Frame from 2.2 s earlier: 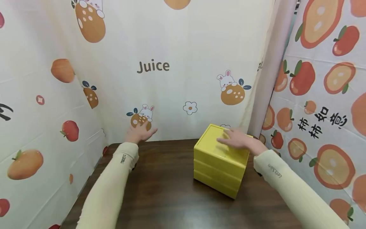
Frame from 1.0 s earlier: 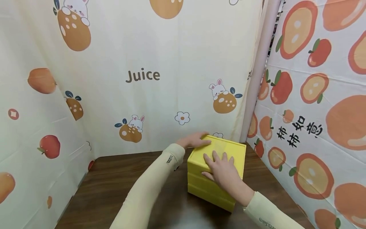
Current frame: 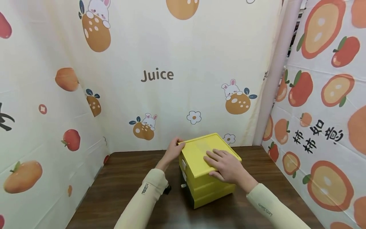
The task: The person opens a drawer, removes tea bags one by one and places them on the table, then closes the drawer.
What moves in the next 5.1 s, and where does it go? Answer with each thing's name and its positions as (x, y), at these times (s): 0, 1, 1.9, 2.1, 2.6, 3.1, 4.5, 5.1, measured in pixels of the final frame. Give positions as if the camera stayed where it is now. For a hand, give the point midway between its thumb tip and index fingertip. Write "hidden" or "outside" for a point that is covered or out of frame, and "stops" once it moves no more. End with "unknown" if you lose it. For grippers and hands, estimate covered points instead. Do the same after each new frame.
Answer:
yellow three-drawer cabinet: (207, 169) (188, 162) (187, 157) (186, 156) (188, 153) stops
yellow drawer with white handle: (185, 165) (185, 165) (185, 165) (185, 165) (185, 165) (189, 159) (191, 167) (190, 171)
left hand: (185, 144) (167, 151) (168, 147) stops
right hand: (207, 166) (209, 142) (204, 134) (203, 133) (200, 150) (188, 168) (191, 181) (191, 188)

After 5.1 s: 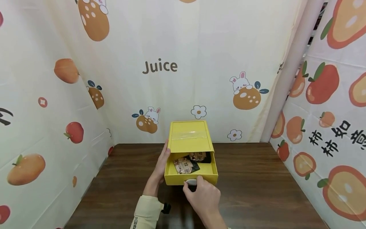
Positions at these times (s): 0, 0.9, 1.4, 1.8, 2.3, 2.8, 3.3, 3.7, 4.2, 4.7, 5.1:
beige and black tea bag: (200, 157) (200, 157) (188, 157) (186, 162) (189, 155) (224, 130) (219, 151) (220, 157) stops
right hand: (192, 188) (192, 162) (194, 164) (189, 164) (191, 159) (227, 134) (221, 153) (218, 164) (217, 164) (227, 148) (218, 140)

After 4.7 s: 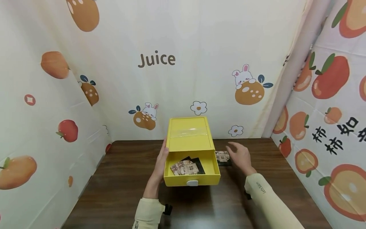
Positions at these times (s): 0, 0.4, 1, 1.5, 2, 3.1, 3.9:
beige and black tea bag: (193, 167) (193, 167) (188, 169) (187, 168) (186, 162) (223, 136) (237, 152)
right hand: (228, 146) (220, 138) (187, 171) (185, 174) (186, 163) (224, 137) (240, 154)

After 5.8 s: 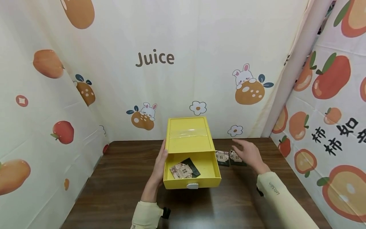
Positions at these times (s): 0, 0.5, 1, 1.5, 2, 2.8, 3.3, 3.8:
beige and black tea bag: (185, 169) (185, 169) (183, 173) (182, 171) (184, 170) (186, 173) (193, 166) (236, 140)
right hand: (233, 144) (198, 141) (181, 179) (182, 178) (184, 173) (183, 178) (191, 168) (233, 142)

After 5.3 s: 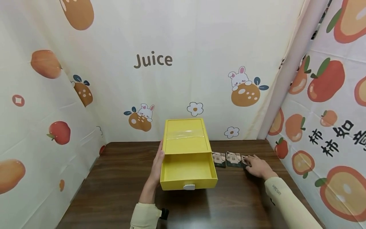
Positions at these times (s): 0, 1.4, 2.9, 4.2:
yellow drawer with white handle: (189, 175) (189, 175) (188, 169) (186, 158)
right hand: (247, 164) (238, 146) (188, 187) (185, 175)

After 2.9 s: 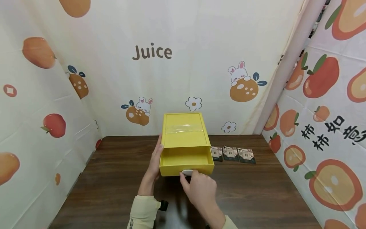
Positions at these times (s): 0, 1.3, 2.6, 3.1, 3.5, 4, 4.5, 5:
yellow drawer with white handle: (187, 163) (186, 153) stops
yellow drawer with white handle: hidden (185, 164) (186, 175) stops
right hand: (187, 182) (184, 170) (186, 193) (187, 200) (178, 177) (178, 172) (179, 171) (181, 170)

